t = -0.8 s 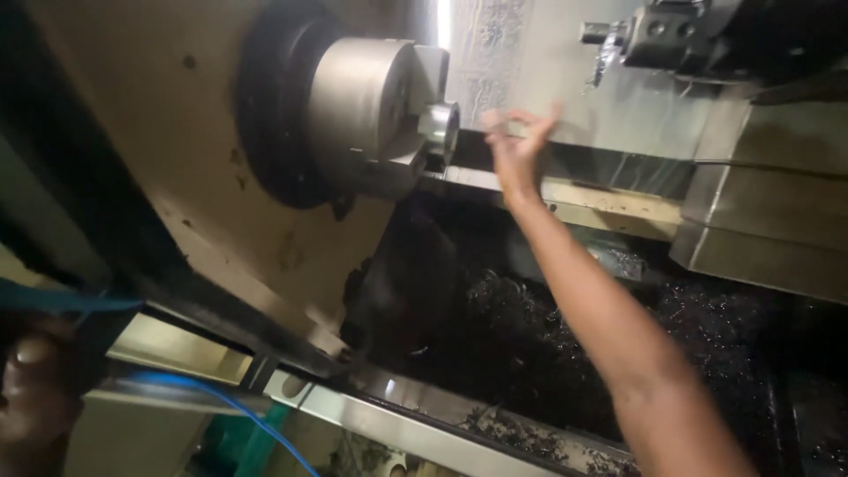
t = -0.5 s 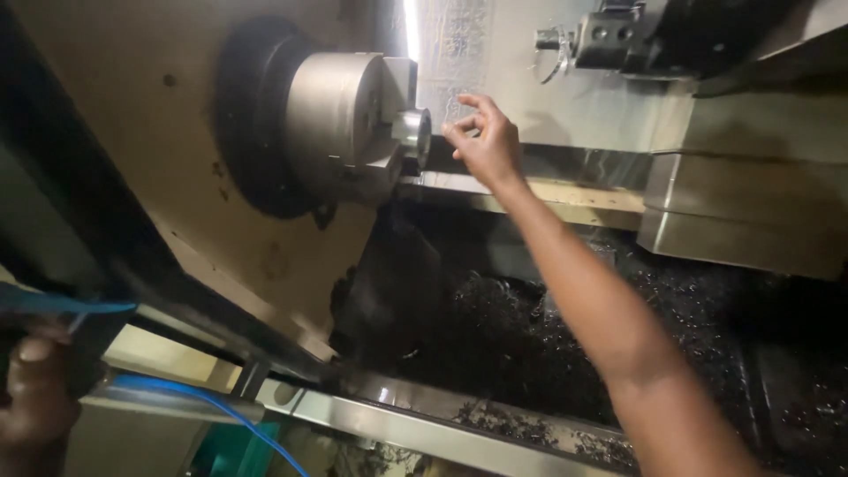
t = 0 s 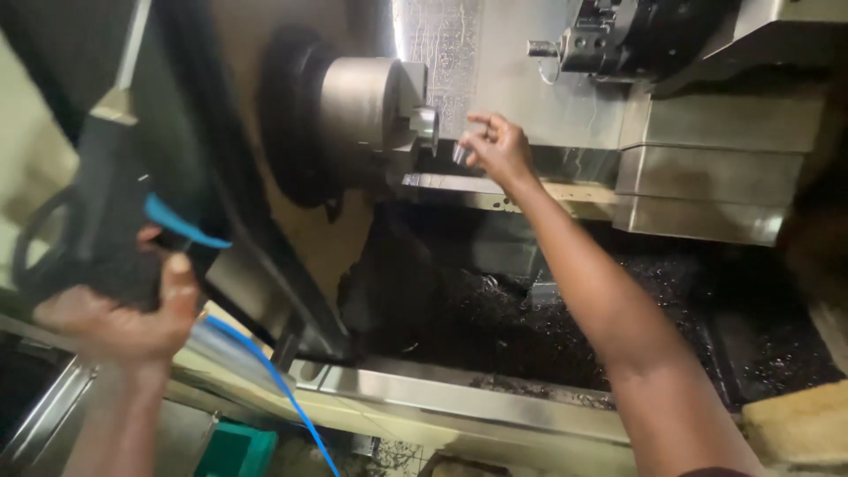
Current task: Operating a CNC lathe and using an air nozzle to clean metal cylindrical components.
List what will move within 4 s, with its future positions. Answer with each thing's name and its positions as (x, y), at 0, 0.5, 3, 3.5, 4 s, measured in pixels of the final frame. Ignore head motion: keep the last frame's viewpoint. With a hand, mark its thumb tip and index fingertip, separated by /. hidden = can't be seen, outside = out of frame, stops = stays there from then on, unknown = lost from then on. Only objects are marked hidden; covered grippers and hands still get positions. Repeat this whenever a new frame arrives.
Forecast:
black air gun with blue trigger and hose: (106, 219) (146, 200) (477, 158) (758, 194) (845, 210)
black sliding lathe door with window and metal handle: (179, 166) (179, 166) (454, 207) (625, 271) (668, 314)
left hand: (182, 264)/(153, 247) (202, 241)/(174, 224) (487, 221)/(484, 212) (768, 251)/(753, 249) outside/(837, 280)
right hand: (468, 137)/(472, 115) (541, 138)/(564, 113) unknown

